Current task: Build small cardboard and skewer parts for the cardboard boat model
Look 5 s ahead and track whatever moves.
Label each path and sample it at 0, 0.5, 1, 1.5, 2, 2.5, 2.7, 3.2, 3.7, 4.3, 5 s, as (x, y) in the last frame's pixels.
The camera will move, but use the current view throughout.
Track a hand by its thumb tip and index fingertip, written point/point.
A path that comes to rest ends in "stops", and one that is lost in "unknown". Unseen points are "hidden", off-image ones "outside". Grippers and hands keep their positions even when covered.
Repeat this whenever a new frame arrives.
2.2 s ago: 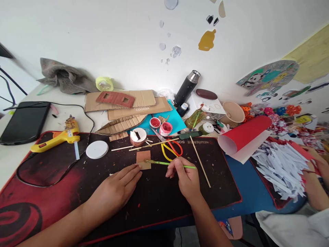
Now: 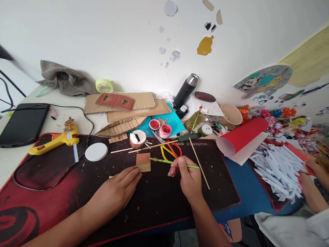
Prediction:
green paintbrush: (175, 163) (187, 159) (180, 148) (225, 138) (206, 128) (203, 126) stops
left hand: (133, 183)/(142, 176) (135, 181)/(143, 174) (134, 182)/(143, 174) (133, 181)/(143, 175) (133, 182)/(143, 175) (134, 182)/(144, 175) (134, 182)/(144, 175) (134, 182)/(144, 176) (134, 182)/(144, 175) (132, 176)/(138, 170) (140, 169)/(140, 164)
right hand: (181, 156)/(172, 168) (192, 155)/(180, 163) (178, 149)/(169, 146) (220, 132)/(211, 130) (201, 127)/(198, 123) (198, 127)/(194, 124) (198, 126)/(193, 122) (197, 129)/(197, 119) (206, 143)/(204, 136) (159, 170)/(155, 167) (154, 173)/(150, 168)

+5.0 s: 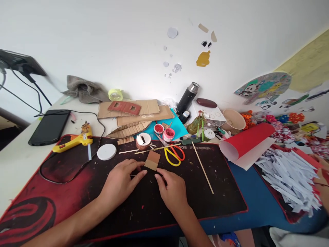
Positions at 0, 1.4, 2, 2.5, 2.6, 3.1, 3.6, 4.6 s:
small half-painted cardboard square: (152, 161) (153, 105) stops
short wooden stick: hidden (128, 175) (128, 175) (128, 175) (128, 175) (138, 165) (151, 162) (151, 162)
left hand: (144, 168)/(144, 165) (149, 106)/(145, 107) (152, 102)/(148, 104) (125, 174)/(125, 168) (125, 177)/(125, 172) (137, 165)/(132, 171) (156, 163)/(151, 163) (153, 164)/(148, 171)
right hand: (158, 174)/(154, 169) (159, 176)/(153, 178) (158, 176)/(153, 176) (159, 175)/(153, 177) (159, 175)/(153, 176) (157, 173)/(152, 174) (156, 153)/(154, 159) (159, 155)/(154, 158)

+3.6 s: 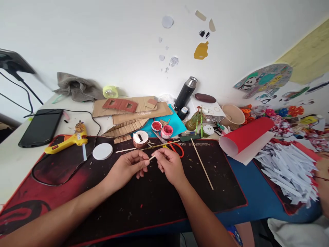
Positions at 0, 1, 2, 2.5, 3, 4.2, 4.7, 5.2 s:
short wooden stick: (149, 161) (149, 161) (143, 172) (141, 171) (138, 167) stops
red-brown cardboard piece with two windows: (120, 105) (120, 105) (120, 105) (120, 105) (121, 104) (124, 103) (118, 116) (123, 118)
left hand: (153, 162)/(149, 162) (150, 162)/(146, 170) (120, 146)/(120, 145) (118, 131)/(120, 127) (117, 113)/(127, 98) (114, 109)/(127, 97) (107, 112)/(127, 115) (121, 113)/(132, 117)
right hand: (154, 151)/(153, 157) (157, 153)/(152, 156) (144, 164)/(146, 169) (143, 163)/(145, 169) (145, 162)/(142, 159) (145, 162)/(140, 162) stops

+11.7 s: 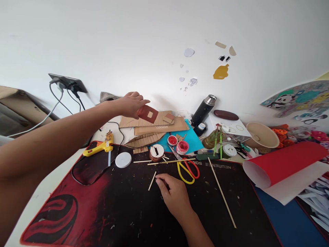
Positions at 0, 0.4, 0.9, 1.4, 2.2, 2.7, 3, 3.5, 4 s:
short wooden stick: (152, 181) (152, 181) (152, 181) (152, 181) (156, 175) (157, 179) (158, 182) (156, 177) (153, 176)
short wooden stick: (142, 161) (142, 161) (142, 161) (142, 161) (143, 162) (143, 162) (153, 171) (148, 171) (146, 174)
left hand: (139, 116)/(149, 102) (146, 122)/(152, 108) (147, 124)/(153, 108) (141, 135)/(137, 138) (139, 162)/(137, 163) (140, 165)/(137, 167) (152, 177)/(151, 180) (153, 179)/(148, 179) (149, 189)/(144, 182)
right hand: (159, 179)/(153, 178) (158, 179)/(153, 179) (158, 180)/(153, 179) (159, 179)/(154, 178) (155, 175)/(157, 173) (157, 175)/(157, 179) (156, 174)/(159, 179) (159, 168)/(161, 172) (153, 172)/(156, 175)

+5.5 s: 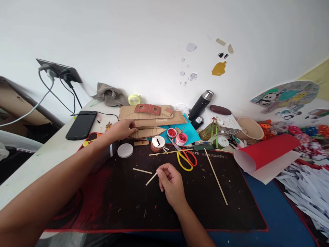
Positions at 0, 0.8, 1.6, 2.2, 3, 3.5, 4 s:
short wooden stick: (152, 178) (160, 163) (156, 161) stops
cardboard boat hull: (145, 132) (138, 137) (145, 144) (145, 143) (145, 141) (146, 142) (148, 144)
left hand: (137, 129)/(133, 129) (146, 150)/(144, 143) (151, 156)/(148, 152) (149, 156)/(147, 152) (151, 154)/(147, 149) (150, 154)/(148, 150) (152, 155)/(149, 154)
right hand: (157, 168)/(157, 175) (168, 154)/(167, 159) (160, 160)/(158, 160) (157, 163)/(155, 164) (157, 160)/(159, 171) (159, 162)/(158, 172) (161, 161)/(163, 169)

